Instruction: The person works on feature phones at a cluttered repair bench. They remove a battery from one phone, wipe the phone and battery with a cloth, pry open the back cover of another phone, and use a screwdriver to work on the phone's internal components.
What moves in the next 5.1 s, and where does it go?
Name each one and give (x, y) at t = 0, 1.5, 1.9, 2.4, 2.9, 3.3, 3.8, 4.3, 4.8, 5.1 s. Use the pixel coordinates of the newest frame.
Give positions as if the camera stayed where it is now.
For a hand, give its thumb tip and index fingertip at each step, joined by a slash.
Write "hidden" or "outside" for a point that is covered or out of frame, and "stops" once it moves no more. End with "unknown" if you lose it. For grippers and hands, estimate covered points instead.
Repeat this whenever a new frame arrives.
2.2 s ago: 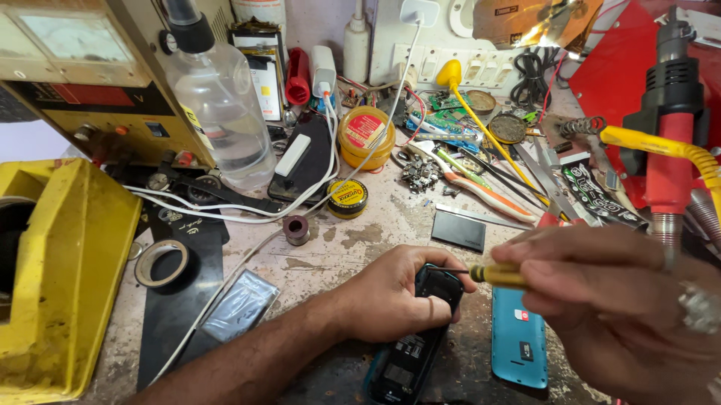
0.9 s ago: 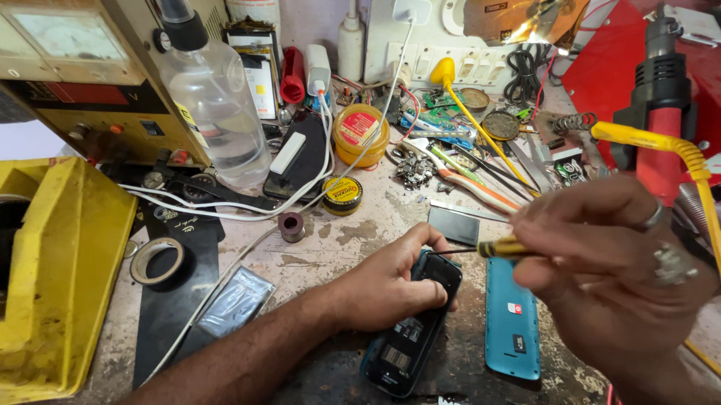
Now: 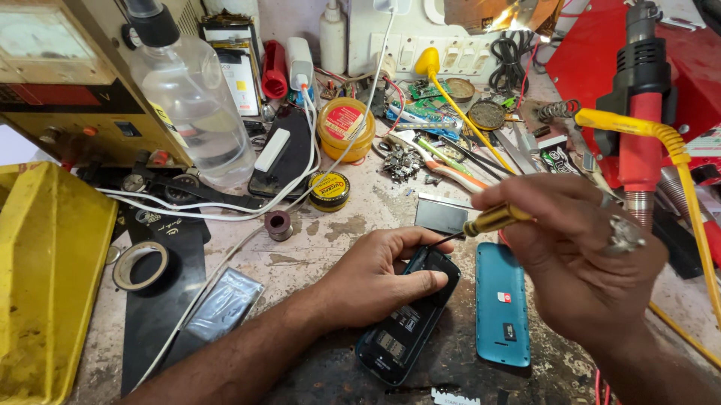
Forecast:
black and teal phone with open back: (408, 318) (384, 273) (401, 250) (384, 224) (364, 194) (367, 224) (365, 224) (379, 241) (372, 249) (365, 263)
yellow-handled screwdriver: (482, 224) (471, 206) (488, 186) (491, 181) (452, 244) (440, 245) (433, 307) (528, 254) (506, 274) (493, 270)
teal phone back cover: (502, 304) (502, 304) (502, 304) (502, 304) (502, 304) (502, 304) (502, 304) (502, 304) (495, 307) (477, 297)
left hand: (444, 282)/(451, 258) (405, 256)/(407, 214) (378, 266)/(391, 236) (389, 264)/(413, 227) (375, 194)/(369, 161) (375, 188)/(370, 170) (374, 185)/(369, 174) (389, 209)/(377, 181) (381, 216)/(367, 189) (383, 227)/(373, 197)
right hand: (506, 233)/(512, 190) (506, 214)/(506, 184) (521, 180)/(524, 148) (518, 175)/(522, 137) (426, 253)/(424, 236) (425, 259)/(434, 253) (428, 319)/(417, 308) (518, 277)/(505, 263) (464, 313)/(518, 269) (468, 320)/(501, 271)

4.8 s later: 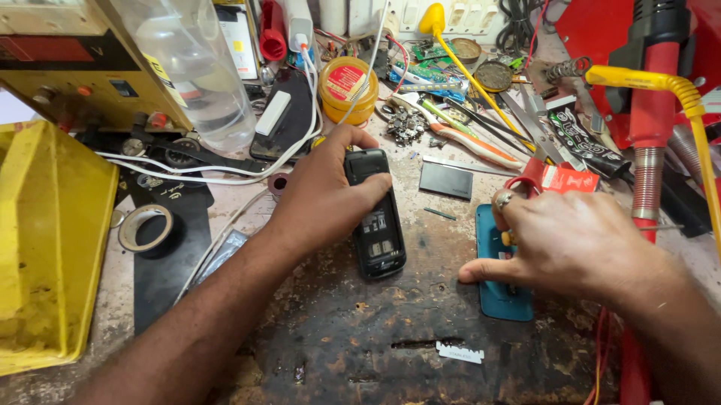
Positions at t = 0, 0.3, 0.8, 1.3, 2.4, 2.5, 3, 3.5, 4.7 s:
black and teal phone with open back: (376, 215) (369, 229) (374, 249) (393, 260) (418, 283) (419, 283) (420, 284) (429, 271) (406, 278)
yellow-handled screwdriver: (509, 239) (497, 235) (494, 207) (490, 172) (463, 209) (463, 214) (449, 216) (453, 203) hidden
teal phone back cover: (501, 262) (483, 255) (456, 209) (459, 196) stops
left hand: (385, 181)/(370, 155) (387, 192)/(376, 163) (380, 208)/(380, 192) (368, 266)/(407, 186) (378, 310)/(419, 250) (378, 309)/(418, 250) (379, 309)/(419, 250) (406, 306)/(421, 241) (398, 260)/(403, 240)
right hand: (467, 276)/(521, 234) (471, 283)/(504, 237) (465, 239)/(462, 201) (483, 190)/(462, 156) (468, 222)/(489, 171) (462, 231)/(489, 178) (471, 219)/(467, 186) (460, 189)/(460, 156) (423, 239)/(409, 188)

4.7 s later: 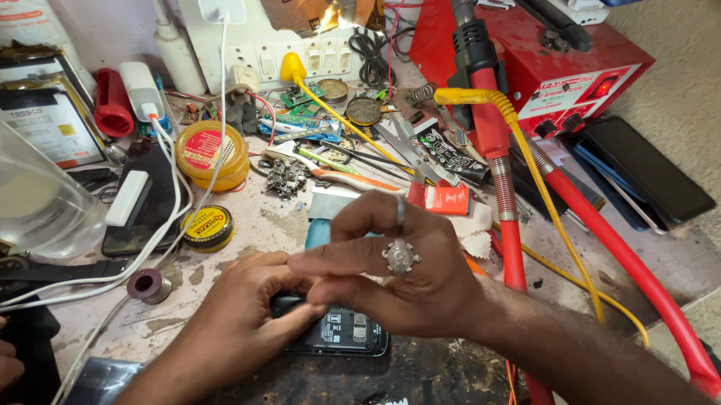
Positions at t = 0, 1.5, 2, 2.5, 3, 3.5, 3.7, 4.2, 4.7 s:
black and teal phone with open back: (332, 326) (343, 322) (348, 321) (347, 317) (348, 316) (341, 288) (340, 290) stops
yellow-handled screwdriver: hidden (335, 264) (379, 205) (396, 159) (377, 241) (348, 266) (344, 276) (339, 279) (332, 294)
left hand: (318, 312)/(320, 288) (318, 304)/(327, 290) (331, 302)/(325, 298) (346, 248)/(340, 247) (323, 358)/(324, 280) (321, 333)/(317, 276) (320, 334)/(316, 277) (322, 329)/(329, 307) (322, 333)/(323, 310)
right hand: (323, 298)/(292, 253) (347, 276)/(324, 231) (397, 204)/(393, 165) (413, 154)/(427, 108) (394, 235)/(395, 180) (366, 274)/(368, 228) (356, 296)/(364, 241) (347, 280)/(328, 244) (369, 296)/(338, 278)

